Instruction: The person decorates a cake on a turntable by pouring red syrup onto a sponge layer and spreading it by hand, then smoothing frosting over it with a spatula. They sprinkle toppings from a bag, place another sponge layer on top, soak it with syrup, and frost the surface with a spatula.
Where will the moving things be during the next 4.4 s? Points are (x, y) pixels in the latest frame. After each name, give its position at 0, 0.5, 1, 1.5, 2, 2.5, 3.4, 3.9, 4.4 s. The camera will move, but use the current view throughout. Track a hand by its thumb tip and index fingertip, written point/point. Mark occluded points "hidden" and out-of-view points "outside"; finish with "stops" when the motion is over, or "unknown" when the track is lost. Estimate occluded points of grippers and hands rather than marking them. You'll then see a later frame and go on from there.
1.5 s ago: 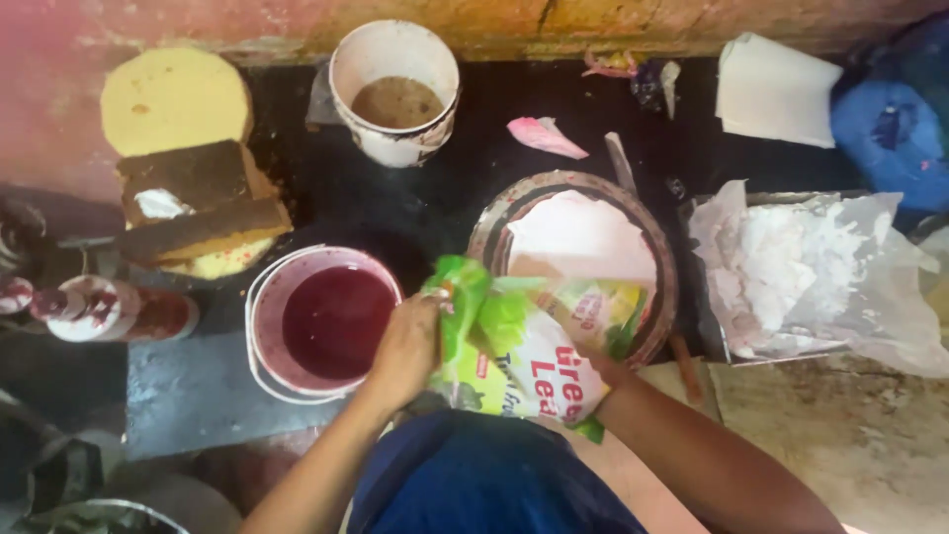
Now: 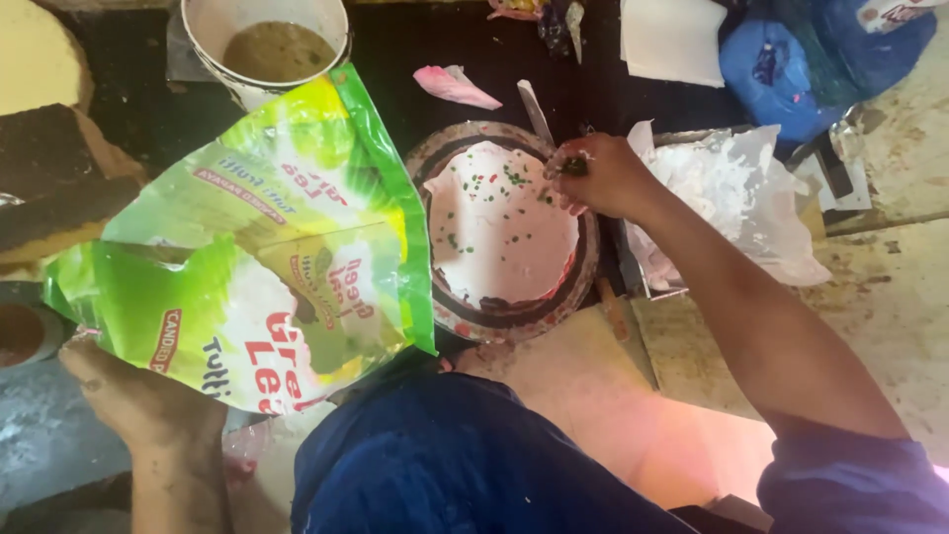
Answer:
green tutti frutti bag: (267, 267) (237, 283) (235, 287) (260, 286) (237, 297) (237, 299) (369, 131) outside outside
left hand: (73, 333)/(130, 280) (41, 363)/(106, 300) (46, 355)/(111, 302) (56, 345)/(126, 292) (33, 387)/(116, 319) (25, 399)/(113, 316) (287, 184)/(320, 148) (292, 55)/(313, 41) (22, 423)/(11, 398)
right hand: (561, 181)/(552, 171) (485, 175)/(481, 169) (531, 204)/(528, 197) (565, 208)/(557, 206) (481, 217)/(470, 214) (548, 204)/(534, 195) (568, 225)/(557, 211) (570, 198)/(546, 184) (486, 204)/(476, 191)

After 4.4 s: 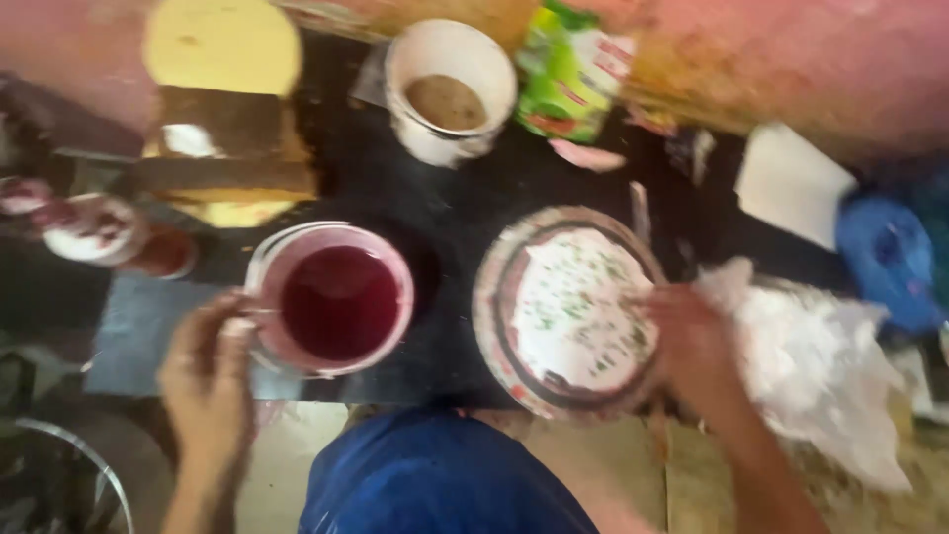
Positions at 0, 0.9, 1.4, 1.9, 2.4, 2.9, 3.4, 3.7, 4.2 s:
round yellow sponge layer: (222, 49) (222, 49) (324, 31) (419, 15) (926, 382) (653, 346) (639, 338) (635, 334) (610, 323)
small bucket of red syrup: (332, 300) (332, 300) (332, 300) (332, 300) (332, 300) (332, 300) (332, 300) (332, 300) (326, 275)
left hand: (247, 316)/(247, 292) outside unknown
right hand: (662, 324)/(657, 308) (670, 400)/(692, 392) outside (696, 473)/(710, 457) (806, 410)/(818, 359) (677, 346)/(691, 315) (678, 348)/(700, 323) (678, 339)/(698, 319) (611, 343)/(617, 317)

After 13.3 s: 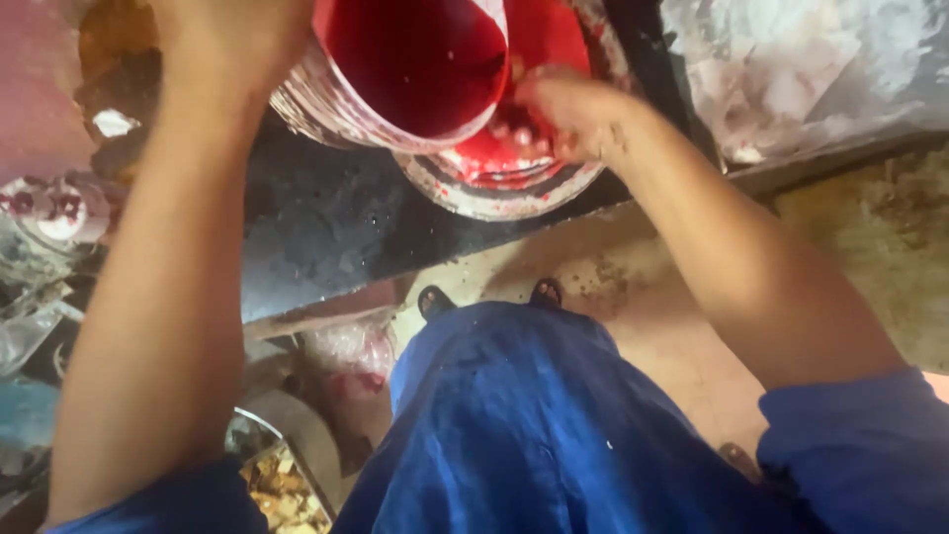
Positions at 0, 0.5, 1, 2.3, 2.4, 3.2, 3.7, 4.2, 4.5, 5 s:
small bucket of red syrup: hidden hidden outside (234, 235) stops
right hand: (507, 106)/(494, 116) (585, 80)/(576, 73) (549, 18)/(534, 23) (509, 2)/(505, 22) (538, 35)/(539, 57) outside/(537, 2) (580, 50)/(542, 23) (561, 64)/(533, 55) outside (550, 97)/(535, 72)

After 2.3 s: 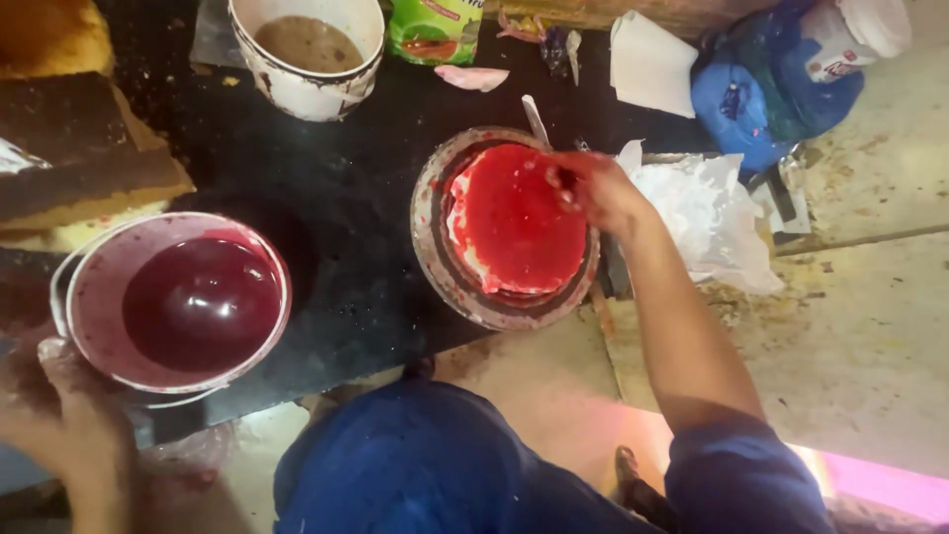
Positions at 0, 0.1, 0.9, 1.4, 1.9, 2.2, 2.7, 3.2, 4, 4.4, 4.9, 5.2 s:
long metal spatula with wooden handle: (541, 133) (541, 133) (541, 133) (541, 133) (541, 133) (541, 133) (541, 133) (541, 133) (679, 294) (721, 317) (711, 321) (690, 330)
left hand: (61, 348)/(74, 343) (61, 366)/(53, 347) (258, 323)/(241, 316) (523, 347)/(513, 333) (619, 330)/(611, 297) (630, 312)/(625, 259) (565, 356)/(551, 319) (523, 369)/(503, 341) (594, 316)/(595, 272) (625, 330)/(627, 305) (707, 326)/(701, 296) (718, 305)/(708, 271)
right hand: (556, 161)/(551, 174) (570, 189)/(569, 205) (582, 161)/(569, 164) (642, 226)/(631, 207) (626, 232)/(616, 224) (701, 177)/(701, 173) (600, 246)/(596, 228) (587, 251)/(589, 236) (738, 332)/(745, 304) (770, 357)/(782, 331) (792, 340)/(777, 317) (765, 346)/(750, 324)

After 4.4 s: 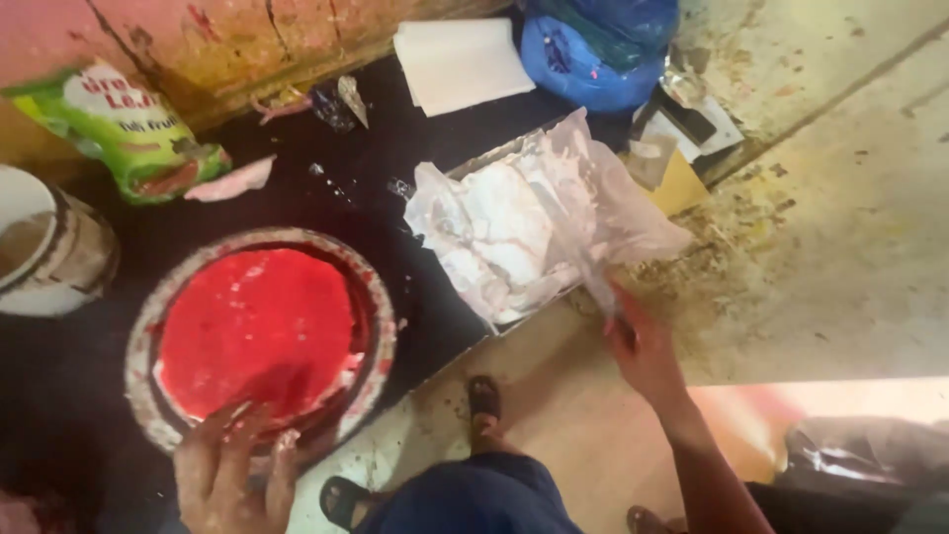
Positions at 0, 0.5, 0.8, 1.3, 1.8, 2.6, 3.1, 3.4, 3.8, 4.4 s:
long metal spatula with wooden handle: (590, 274) (617, 254) (599, 270) (563, 259) (327, 347) (323, 340) (320, 364) (329, 322) (334, 337) (332, 394)
left hand: (291, 428)/(267, 402) (488, 333)/(467, 301) (506, 295)/(480, 262) (498, 281)/(466, 234) (183, 507)/(127, 508) (276, 480)/(299, 453) (297, 473)/(317, 456) (250, 479)/(270, 458) (235, 485)/(259, 447) (239, 477)/(268, 453)
right hand: (609, 322)/(609, 285) (654, 277)/(627, 257) (628, 297)/(606, 277) (608, 308)/(591, 274) (441, 327)/(401, 308) (445, 327)/(404, 315) (438, 339)/(393, 329) (441, 314)/(401, 303) (447, 330)/(403, 319) (455, 363)/(416, 352)

